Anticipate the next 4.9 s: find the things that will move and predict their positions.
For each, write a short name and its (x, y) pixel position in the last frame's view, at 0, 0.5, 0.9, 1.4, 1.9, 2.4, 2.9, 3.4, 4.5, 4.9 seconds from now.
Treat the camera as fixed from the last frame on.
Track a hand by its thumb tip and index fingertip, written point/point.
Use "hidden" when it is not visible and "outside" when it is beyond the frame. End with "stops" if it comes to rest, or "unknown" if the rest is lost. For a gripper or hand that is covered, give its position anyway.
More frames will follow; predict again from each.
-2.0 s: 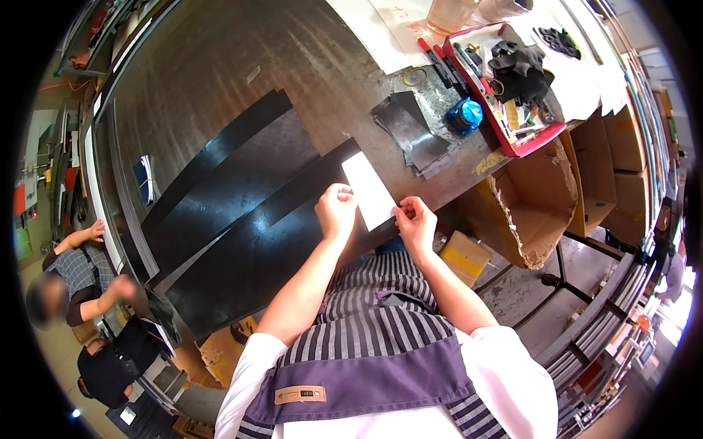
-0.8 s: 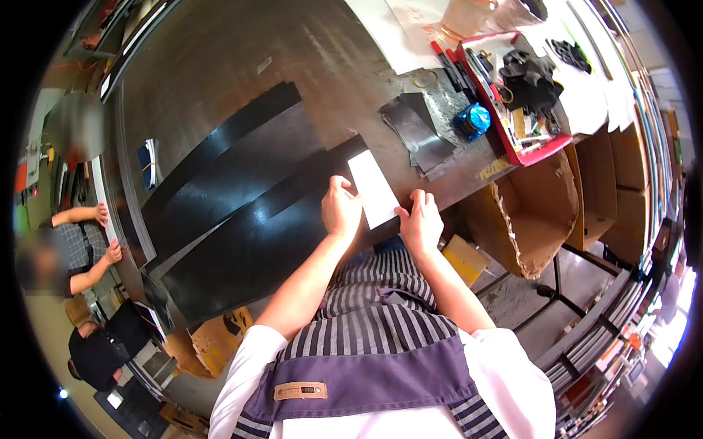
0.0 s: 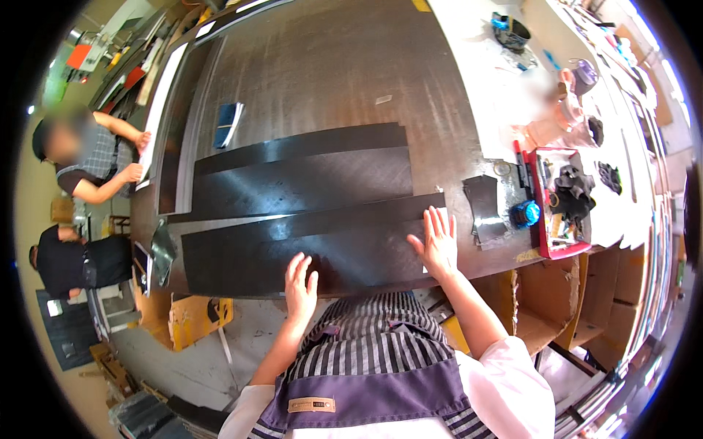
small white-backed patch: hidden hidden hidden (477, 199) (410, 204) (396, 158) (400, 152) (400, 151) (399, 143) (406, 135)
left hand: (315, 270)/(309, 256) (336, 204)/(328, 182) (336, 191)/(332, 175) (413, 216)/(414, 203) (397, 201)/(404, 200) (380, 154)/(382, 155) (389, 143)/(383, 138) (390, 141)/(382, 138) (364, 131)/(347, 124) (314, 259)/(305, 249)
right hand: (411, 236)/(429, 210) (402, 160)/(413, 159) (457, 174)/(465, 162) (476, 204)/(487, 193) (430, 215)/(435, 190) (420, 185)/(421, 184) (416, 176)/(423, 175) (416, 175)/(424, 175) (378, 151)/(394, 119) (375, 170)/(385, 132)

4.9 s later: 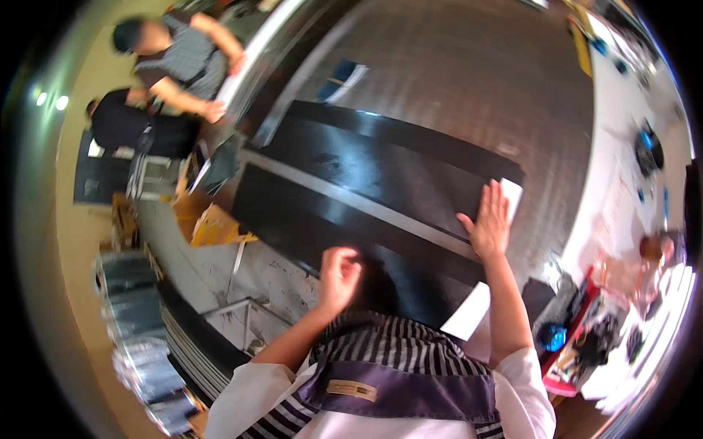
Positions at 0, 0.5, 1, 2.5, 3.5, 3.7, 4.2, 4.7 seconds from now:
small white-backed patch: (507, 201) (497, 213) stops
large white-backed trapezoid patch: hidden (220, 168) (220, 168) (220, 168) (232, 169) (220, 170) (240, 217) (257, 200)
left hand: (359, 266)/(355, 253) (310, 307)/(310, 298) (253, 233)/(247, 223) (214, 218)/(214, 212) (224, 186)/(214, 184) (215, 185)/(208, 181) (222, 215)/(223, 201) (245, 203)/(249, 200)
right hand: (461, 214)/(490, 185) (359, 293)/(357, 272) (304, 262)/(301, 246) (223, 202)/(235, 198) (251, 233)/(255, 226) (236, 225)/(244, 216) (244, 232)/(249, 229) (270, 213)/(277, 212)

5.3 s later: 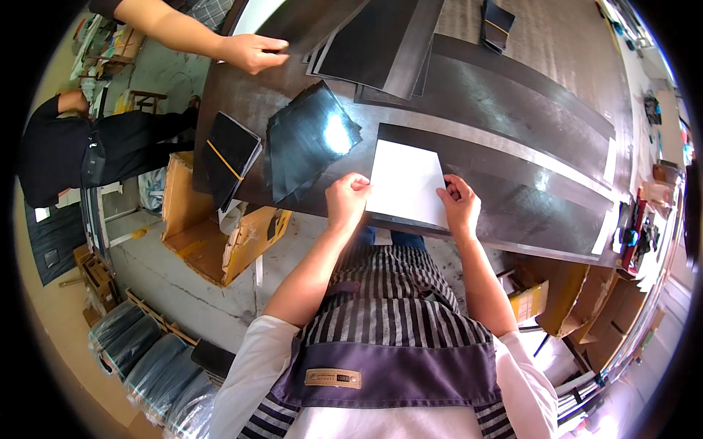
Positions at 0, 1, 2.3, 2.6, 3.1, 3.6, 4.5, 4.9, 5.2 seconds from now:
small white-backed patch: (610, 160) (610, 160) (610, 160) (610, 160) (610, 160) (618, 164) (606, 235) (605, 229) (605, 229)
long black sheet: (511, 106) (511, 106) (528, 105) (527, 105) (528, 106) (531, 109) (503, 196) (501, 188) (500, 185)
left hand: (372, 186)/(366, 183) (371, 187)/(365, 176) (351, 105)/(347, 100) (351, 108)/(348, 103) (352, 97)/(350, 97) (350, 93)/(350, 95) (363, 204)/(358, 195) (360, 208)/(352, 195) (294, 171)/(279, 160)
right hand: (439, 193)/(446, 179) (439, 192)/(451, 174) (484, 139)/(478, 133) (484, 141)/(477, 135) (478, 145)/(468, 138) (474, 129)/(451, 125) (544, 243)/(539, 255) (547, 241)/(539, 254) (491, 223)/(487, 229)

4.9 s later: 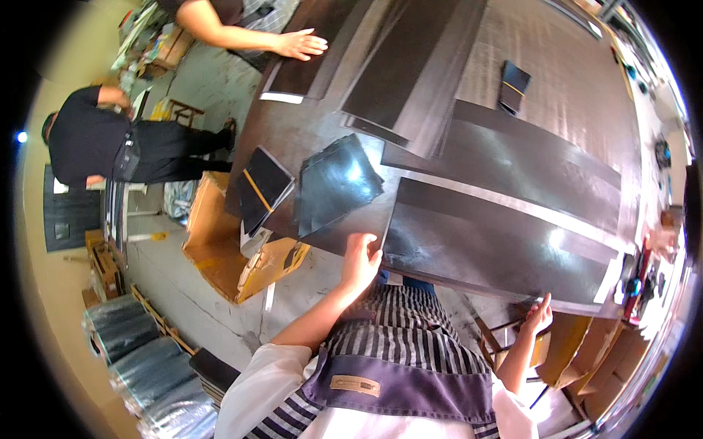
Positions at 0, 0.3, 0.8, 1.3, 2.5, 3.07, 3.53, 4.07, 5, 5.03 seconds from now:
large white-backed trapezoid patch: (341, 181) (341, 181) (339, 180) (361, 191) (422, 231) (422, 230) (422, 231) (422, 231) (426, 240) (426, 240)
left hand: (377, 251)/(371, 238) (321, 210)/(310, 198) (329, 220)/(310, 217) (382, 254)/(381, 238) (387, 234)/(384, 228) (388, 235)/(385, 228) (388, 235)/(385, 228) (388, 236)/(377, 227) (386, 176)/(376, 162) (386, 175)/(376, 163)
right hand: (548, 292)/(540, 305) (494, 274)/(490, 279) (433, 276)/(435, 272) (393, 238)/(392, 223) (451, 247)/(460, 238) (452, 248)/(461, 238) (452, 248)/(461, 238) (454, 249)/(473, 230) (492, 204)/(502, 185) (490, 204)/(500, 185)

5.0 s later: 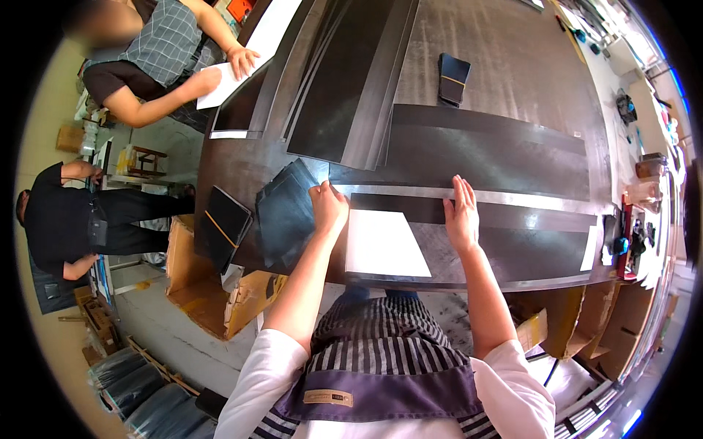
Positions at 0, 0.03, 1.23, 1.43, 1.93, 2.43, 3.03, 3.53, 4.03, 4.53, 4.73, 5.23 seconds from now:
large white-backed trapezoid patch: hidden hidden hidden hidden (291, 208) (291, 208) (288, 211) (326, 223) (381, 260) (387, 231) (387, 237) (387, 238)
long black sheet: (475, 154) (474, 154) (516, 175) (519, 210) (474, 240) stops
left hand: (337, 194)/(326, 182) (338, 193)/(326, 183) (321, 201)/(322, 200) (328, 240)/(329, 234) (353, 270)/(343, 262) (286, 248)/(271, 244) (276, 244)/(263, 245) (336, 267)/(326, 249) (344, 275)/(349, 272) (349, 239)/(348, 234) (352, 241)/(349, 237) (354, 243)/(349, 240)
right hand: (448, 201)/(455, 180) (446, 201)/(453, 180) (528, 183)/(526, 187) (532, 240)/(529, 252) (515, 272)/(513, 289) (464, 265)/(461, 272) (365, 273)/(366, 267) (335, 238)/(336, 243) (413, 271)/(412, 269) (423, 244)/(427, 236) stops

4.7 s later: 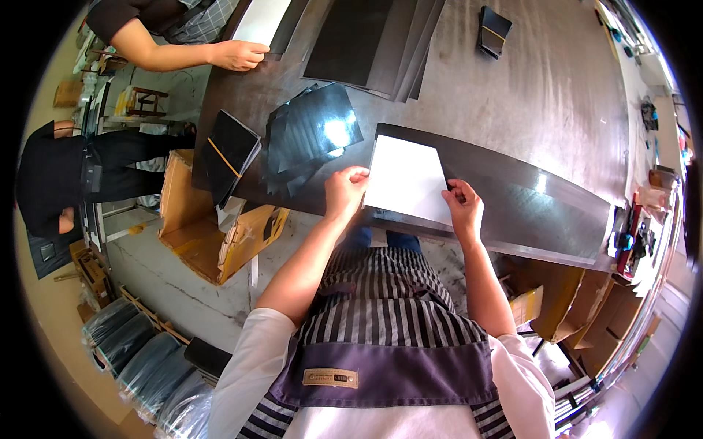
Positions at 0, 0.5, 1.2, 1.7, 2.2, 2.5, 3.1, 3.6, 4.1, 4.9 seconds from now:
left hand: (370, 178)/(366, 173) (372, 181)/(366, 177) (372, 183)/(366, 178) (368, 184)/(354, 177) (441, 218)/(445, 191) (372, 231)/(364, 215) (372, 217)/(365, 210) (371, 220)/(365, 205) (366, 219)/(355, 204) (365, 202)/(365, 198)
right hand: (444, 194)/(450, 184) (444, 194)/(449, 186) (443, 194)/(449, 187) (448, 192)/(461, 181) (487, 223)/(493, 210) (467, 226)/(471, 209) (450, 213)/(454, 203) (444, 211)/(449, 210) (441, 191)/(442, 177) (446, 207)/(451, 205)

